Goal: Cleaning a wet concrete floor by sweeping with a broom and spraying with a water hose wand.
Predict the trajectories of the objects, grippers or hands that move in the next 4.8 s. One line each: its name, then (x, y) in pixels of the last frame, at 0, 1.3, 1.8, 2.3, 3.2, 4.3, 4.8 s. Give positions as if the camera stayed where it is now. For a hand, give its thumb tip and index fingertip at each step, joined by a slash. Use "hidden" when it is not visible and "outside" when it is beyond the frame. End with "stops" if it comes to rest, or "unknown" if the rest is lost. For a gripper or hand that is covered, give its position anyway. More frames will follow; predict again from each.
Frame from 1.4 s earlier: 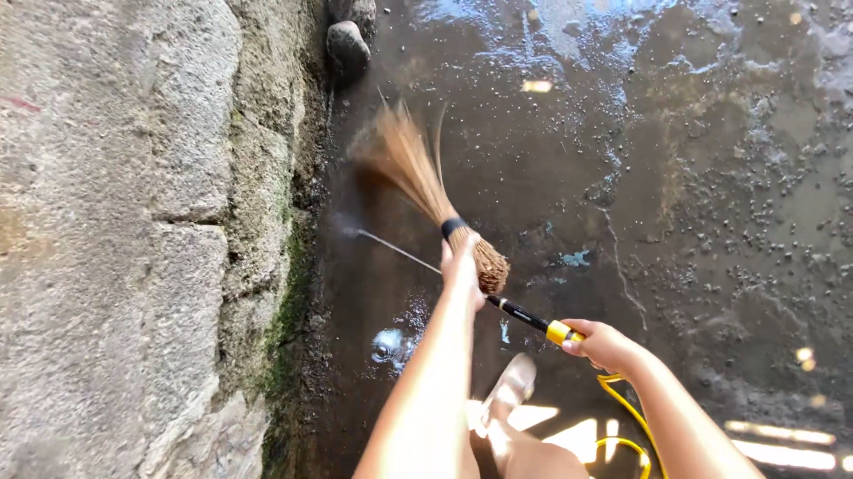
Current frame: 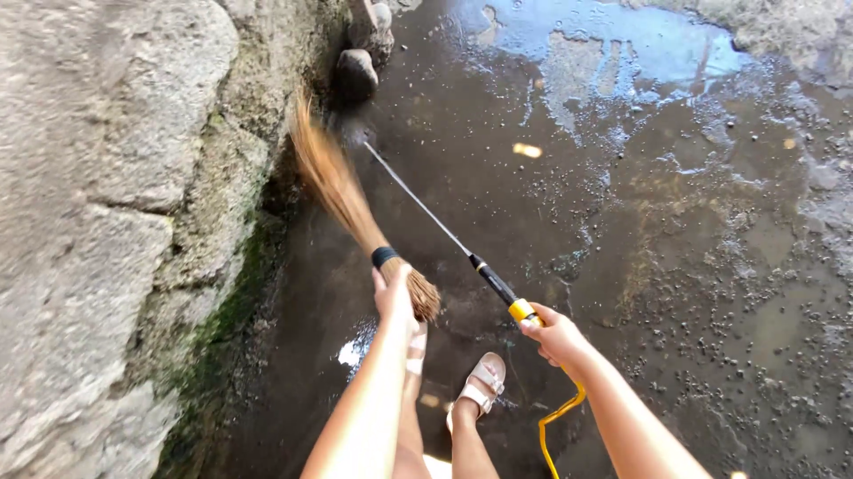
straw stick broom with black band: (363, 226) (479, 237) (526, 341) (612, 327) (632, 240) (698, 262) (534, 276)
yellow hose with black spray wand: (504, 291) (570, 373) (646, 455) (656, 436) (621, 370) (693, 425) outside
left hand: (407, 266)/(377, 263) (487, 327)/(462, 293) (561, 389)/(544, 374) (593, 417)/(581, 369) (609, 298)/(594, 270) (633, 321)/(625, 276) (443, 274)/(477, 269)
right hand: (522, 326)/(521, 306) (586, 408)/(587, 385) outside/(658, 467) outside/(666, 454) (632, 407)/(632, 386) (699, 471)/(701, 447) outside

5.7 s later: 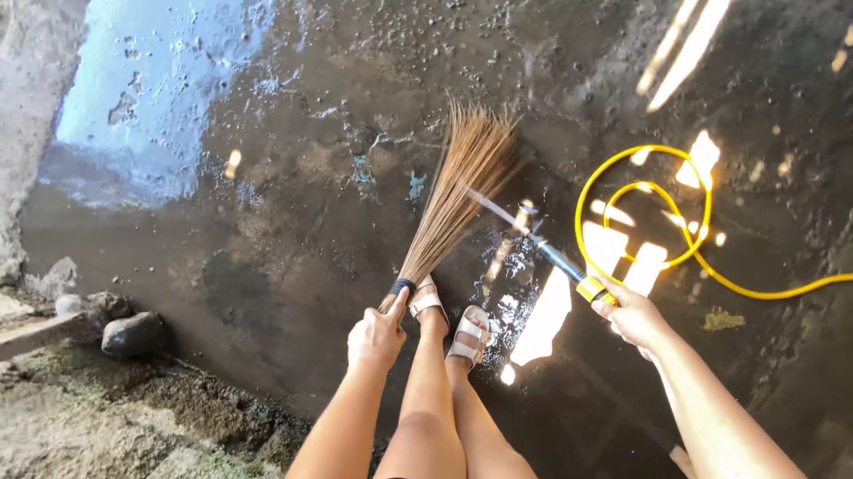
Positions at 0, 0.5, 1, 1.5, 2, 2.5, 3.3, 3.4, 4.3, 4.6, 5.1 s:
straw stick broom with black band: (437, 233) (226, 279) (386, 214) (306, 206) (167, 235) (244, 242) (232, 231) (232, 228) (330, 235) (283, 256) (161, 338)
yellow hose with black spray wand: (573, 271) (569, 280) (526, 285) (505, 303) (496, 291) (519, 267) (485, 261) (484, 252) (587, 309) (598, 321) (585, 281)
left hand: (399, 329)/(404, 285) (288, 314)/(243, 300) (359, 310)/(328, 290) (278, 314)/(265, 295) (210, 322)/(190, 326) (252, 338)/(227, 337) (281, 270)/(278, 277) (286, 257)/(291, 264) (343, 290)/(343, 295) (308, 291)/(319, 301) (177, 312)/(203, 300)
right hand: (594, 306)/(590, 275) (591, 312)/(591, 282) (553, 318)/(551, 290) (535, 331)/(530, 303) (532, 317)/(523, 287) (544, 294)/(543, 266) (494, 297)/(502, 272) (488, 288)/(498, 264) (604, 351)/(614, 322) (629, 363)/(625, 327) (621, 318)/(608, 281)

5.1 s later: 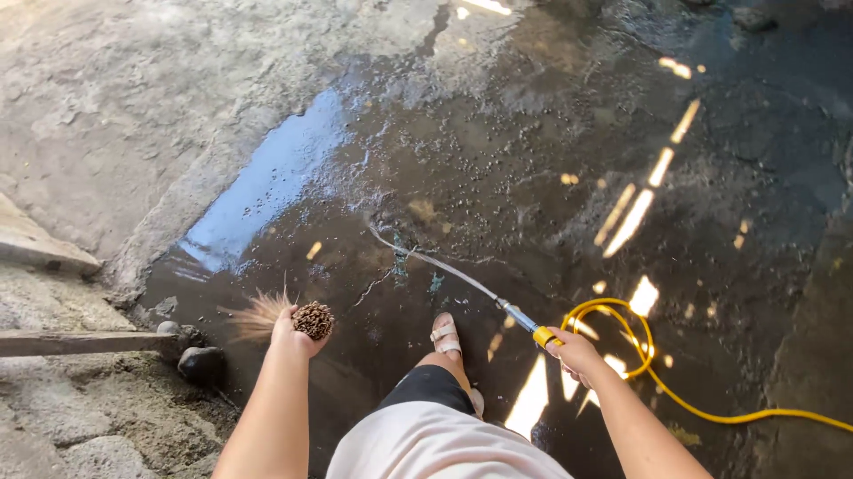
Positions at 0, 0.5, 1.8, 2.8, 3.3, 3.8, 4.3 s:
straw stick broom with black band: (284, 318) (291, 298) (440, 199) (361, 265) (332, 295) (319, 294) (264, 277)
yellow hose with black spray wand: (529, 325) (496, 245) (537, 160) (365, 262) (301, 321) (281, 356) (265, 343)
left hand: (297, 305)/(311, 302) (289, 286)/(301, 280) (448, 188)/(450, 190) (371, 257)/(384, 260) (314, 310)/(331, 310) (288, 352)/(301, 365) (271, 336)/(284, 344)
right hand: (548, 346)/(544, 328) (518, 262)/(513, 246) (557, 166)/(548, 168) (397, 263)/(408, 265) (348, 295)/(348, 296) (353, 285)/(356, 282) (284, 279)/(286, 273)

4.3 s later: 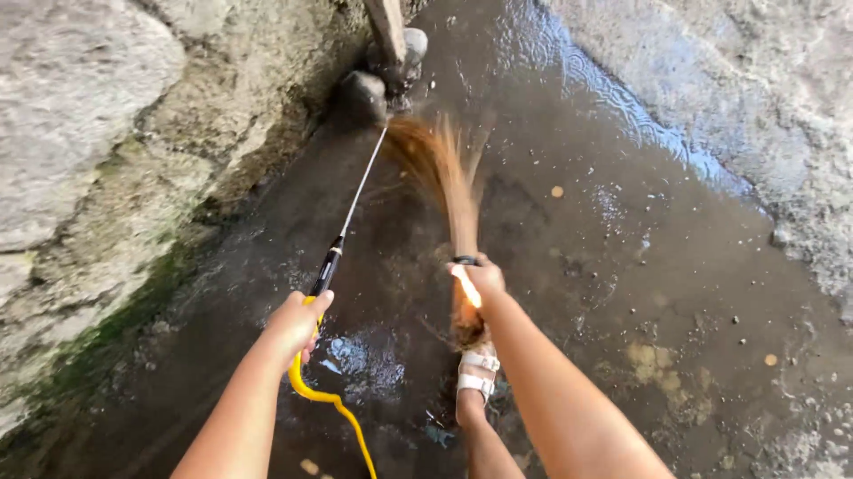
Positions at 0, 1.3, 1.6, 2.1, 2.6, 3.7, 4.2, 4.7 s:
straw stick broom with black band: (460, 226) (493, 84) (534, 61) (590, 91) (542, 206) (606, 212) (761, 274) (608, 423)
yellow hose with black spray wand: (324, 277) (396, 93) (401, 88) (428, 98) (485, 67) (539, 153) (677, 191) (661, 387)
left hand: (333, 291)/(318, 310) (391, 101)/(381, 131) (396, 98)/(385, 125) (428, 116)/(412, 133) (488, 93)/(476, 108) (536, 180)/(518, 186) (659, 210)/(637, 203) (632, 407)/(641, 369)
right hand: (449, 267)/(462, 259) (512, 121)/(500, 123) (539, 105)/(538, 100) (580, 135)/(572, 142) (562, 293)/(552, 283) (614, 252)/(623, 263) (706, 276)/(698, 287) (569, 398)/(556, 400)

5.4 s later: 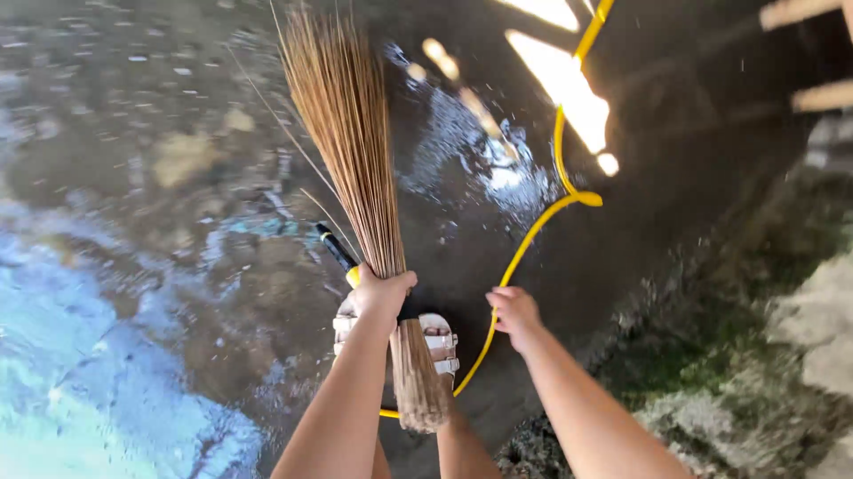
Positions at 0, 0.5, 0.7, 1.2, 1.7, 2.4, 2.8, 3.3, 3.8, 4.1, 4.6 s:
straw stick broom with black band: (373, 220) (389, 210) (386, 199) (372, 232) (425, 200) (473, 273) (500, 305) (277, 291) (121, 242) (98, 330) (164, 326)
yellow hose with black spray wand: (341, 255) (382, 265) (381, 263) (390, 289) (467, 196) (511, 290) (504, 293) (367, 281) (177, 264) (131, 339) outside
left hand: (412, 281)/(381, 270) (453, 268)/(405, 260) (451, 266)/(410, 255) (412, 288)/(390, 276) (456, 225)/(459, 232) (484, 290)/(492, 307) (517, 314)/(524, 319) (282, 344)/(272, 317) (138, 311)/(172, 305) (127, 320)/(151, 323) outside
right hand: (489, 296)/(490, 291) (508, 260)/(522, 263) (503, 253)/(509, 252) (605, 285)/(595, 313) (497, 406)/(510, 445) (547, 357)/(547, 337) (445, 399)/(443, 377) (521, 466)/(515, 454) (287, 392)/(278, 371) (52, 429)/(105, 375) (150, 402)/(187, 374)

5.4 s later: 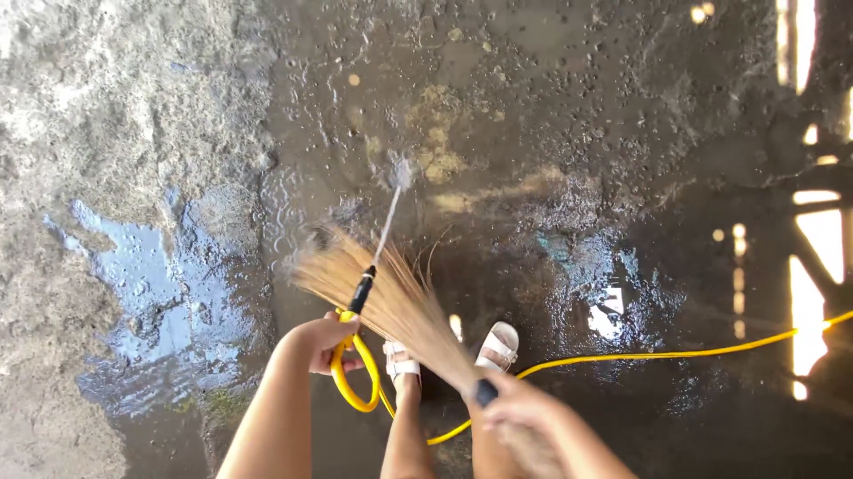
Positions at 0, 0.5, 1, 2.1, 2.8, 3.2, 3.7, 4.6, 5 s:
straw stick broom with black band: (429, 339) (592, 284) (460, 318) (626, 236) (628, 236) (826, 228) (728, 202) (690, 140) (675, 102)
yellow hose with black spray wand: (360, 295) (424, 290) (448, 270) (508, 206) (516, 170) (581, 170) (609, 158) (569, 110) (555, 95)
left hand: (363, 318)/(354, 322) (422, 313)/(404, 311) (444, 282)/(430, 287) (511, 223)/(491, 225) (516, 183)/(499, 189) (576, 183)/(556, 188) (608, 168)/(589, 176) (577, 121)/(560, 134) (560, 102)/(550, 117)
right hand: (490, 420)/(470, 381) (554, 335)/(554, 336) (534, 403)/(514, 344) (662, 334)/(672, 285) (650, 317)/(664, 289) (779, 274)/(772, 279) (796, 280)/(767, 269) (767, 209)/(756, 184) (657, 157)/(669, 159)

